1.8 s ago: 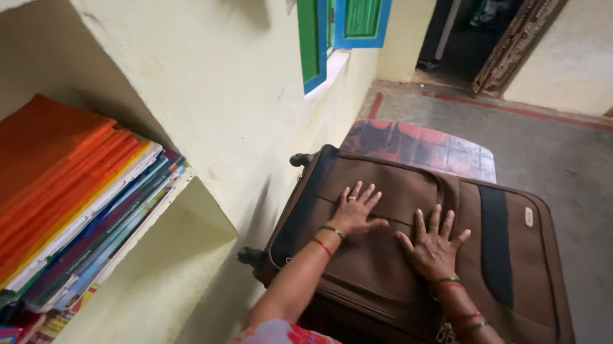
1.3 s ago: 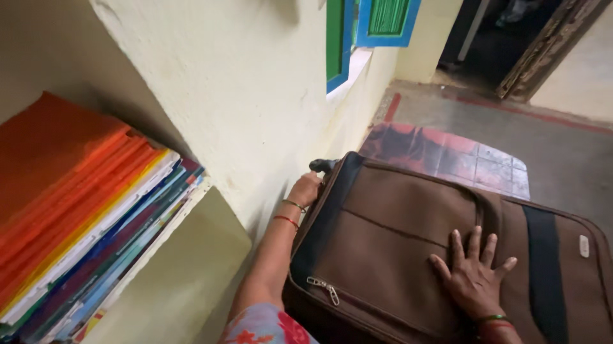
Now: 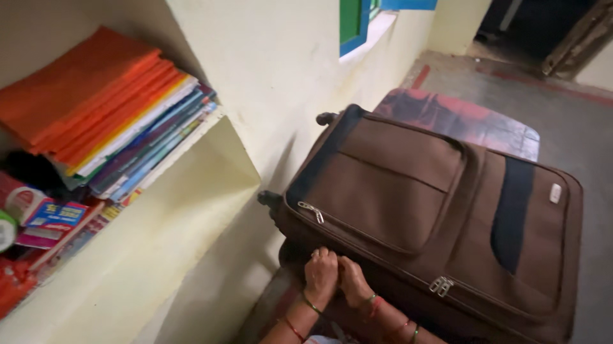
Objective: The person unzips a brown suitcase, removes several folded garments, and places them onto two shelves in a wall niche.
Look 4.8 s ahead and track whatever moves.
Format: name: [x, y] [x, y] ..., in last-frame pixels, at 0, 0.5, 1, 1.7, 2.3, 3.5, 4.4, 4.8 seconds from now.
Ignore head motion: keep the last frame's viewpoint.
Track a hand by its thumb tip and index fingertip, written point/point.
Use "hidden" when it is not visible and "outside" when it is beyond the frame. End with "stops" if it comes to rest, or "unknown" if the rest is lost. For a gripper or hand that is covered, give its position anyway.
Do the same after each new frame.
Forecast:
brown suitcase: [421, 215] [413, 210] [398, 203] [396, 203] [418, 210] [408, 213] stops
magenta folded sari: hidden hidden hidden hidden hidden [516, 233] [516, 233] [518, 220]
left hand: [332, 259]/[331, 260] [391, 289]/[390, 289] outside [375, 273]/[377, 256] [355, 251]/[363, 241] [483, 211]/[479, 168] [457, 222]/[443, 206] [447, 225]/[444, 221]
right hand: [341, 257]/[330, 261] [395, 286]/[386, 285] [497, 331]/[484, 325] [547, 218]/[550, 221] [584, 194]/[585, 182] [476, 196]/[496, 174] [468, 316]/[478, 248] [516, 264]/[497, 229]

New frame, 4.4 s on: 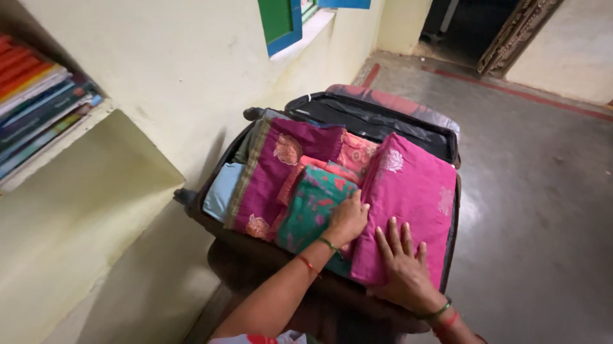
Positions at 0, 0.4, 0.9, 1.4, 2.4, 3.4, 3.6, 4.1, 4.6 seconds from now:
magenta folded sari: [407, 210] [411, 199] [414, 212] [428, 220] [96, 133] outside outside outside outside
teal floral folded sari: [316, 210] [316, 210] [316, 210] [316, 210] [316, 210] [316, 210] [316, 210] [316, 210] [371, 218]
left hand: [367, 205]/[357, 192] [365, 210]/[364, 206] [397, 213]/[386, 201] [407, 201]/[408, 190] [39, 132]/[7, 95] outside outside [284, 208]/[278, 199] [315, 220]/[288, 211]
right hand: [371, 291]/[380, 227] [410, 239]/[394, 208] [441, 235]/[450, 218] [480, 214]/[448, 219] [210, 87]/[200, 84] [18, 12]/[37, 20] [15, 16]/[31, 30] [345, 158]/[348, 150] [416, 241]/[426, 244]

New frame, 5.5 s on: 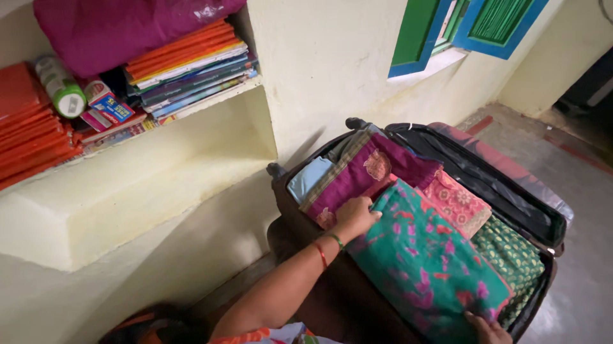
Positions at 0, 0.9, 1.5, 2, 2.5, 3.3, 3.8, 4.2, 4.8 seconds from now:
teal floral folded sari: [429, 263] [432, 263] [480, 273] [353, 227] outside outside outside stops
purple folded sari with gold border: [359, 177] [359, 177] [359, 177] [359, 177] [359, 177] [359, 177] [359, 177] [359, 177] [367, 188]
left hand: [383, 214]/[370, 208] [391, 228]/[369, 208] [461, 250]/[471, 205] [305, 245]/[313, 194] outside outside [158, 215]/[155, 208] [317, 233]/[314, 230] [337, 209]/[313, 190]
right hand: [457, 312]/[478, 299] [482, 310]/[475, 300] unknown

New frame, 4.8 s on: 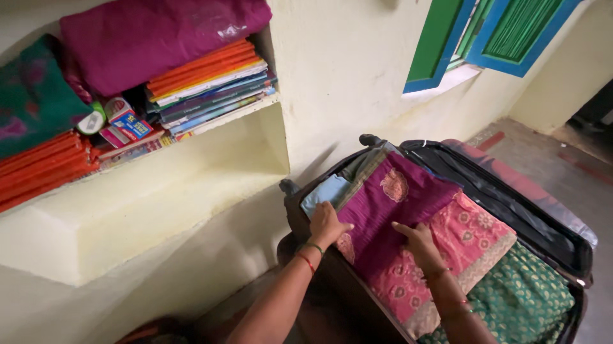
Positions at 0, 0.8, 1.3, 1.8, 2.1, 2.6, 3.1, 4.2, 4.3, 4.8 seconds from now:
purple folded sari with gold border: [388, 208] [390, 199] [391, 212] [365, 246] [334, 262] [74, 152] outside [31, 77] stops
left hand: [352, 224]/[328, 205] [326, 197]/[350, 198] [350, 229]/[347, 225] [317, 248]/[321, 243] [296, 262]/[300, 239] outside outside [364, 257]/[358, 250] [383, 267]/[373, 256] [397, 271]/[377, 248]
right hand: [397, 225]/[401, 230] [404, 214]/[395, 210] [399, 239]/[395, 225] [456, 230]/[426, 216] [395, 217]/[385, 202] [202, 111]/[199, 87] [67, 43]/[62, 5] [467, 213]/[473, 214] [482, 237]/[486, 241] [475, 254]/[472, 253]

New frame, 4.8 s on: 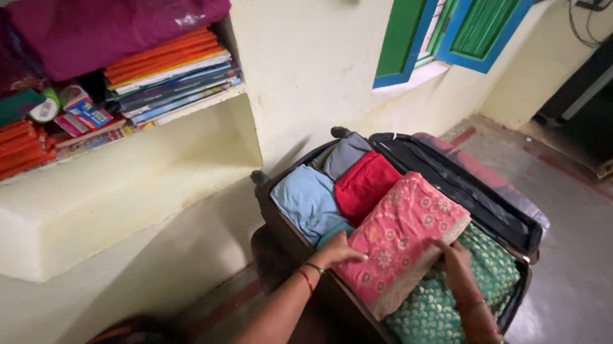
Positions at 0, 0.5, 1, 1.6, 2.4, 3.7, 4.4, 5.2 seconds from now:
pink patterned folded sari: [402, 244] [409, 255] [372, 266] [167, 142] outside hidden outside outside
green and gold folded sari: [460, 287] [460, 287] [460, 287] hidden hidden [440, 299] [420, 270] [406, 255]
left hand: [366, 258]/[348, 237] [385, 259]/[391, 249] [319, 234]/[348, 233] [172, 185]/[169, 159] outside [396, 314]/[377, 292] [376, 254]/[377, 236] [367, 270]/[356, 236]
right hand: [437, 240]/[436, 239] [472, 235]/[444, 231] [469, 224]/[449, 214] [327, 128]/[328, 113] outside [448, 316]/[469, 312] [457, 274]/[481, 266] [443, 254]/[453, 250]

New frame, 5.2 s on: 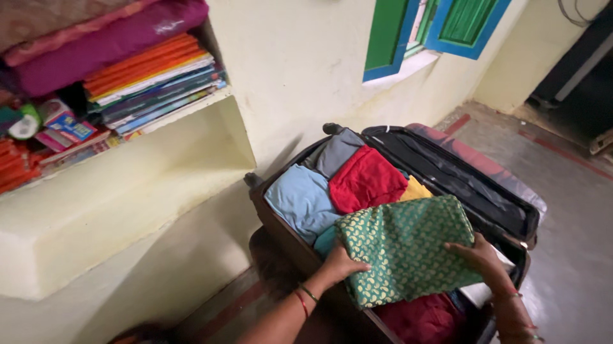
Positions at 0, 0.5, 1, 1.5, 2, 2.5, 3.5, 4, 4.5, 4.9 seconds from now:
green and gold folded sari: [410, 248] [430, 238] [217, 174] outside outside outside outside outside stops
red folded garment: [367, 182] [367, 182] [367, 182] [367, 182] [367, 182] [367, 182] [367, 182] [369, 186] [379, 180] [389, 192]
left hand: [371, 266]/[359, 233] [364, 244]/[359, 221] [108, 225]/[87, 180] outside outside outside [358, 227]/[347, 216] [358, 225]/[344, 213] [344, 200]/[352, 210] [365, 193]/[348, 197]
right hand: [448, 245]/[457, 241] [472, 225]/[469, 225] [292, 128]/[288, 116] outside outside outside [390, 210]/[396, 210] [373, 189]/[401, 195] [395, 190]/[393, 173] [408, 186]/[409, 184]

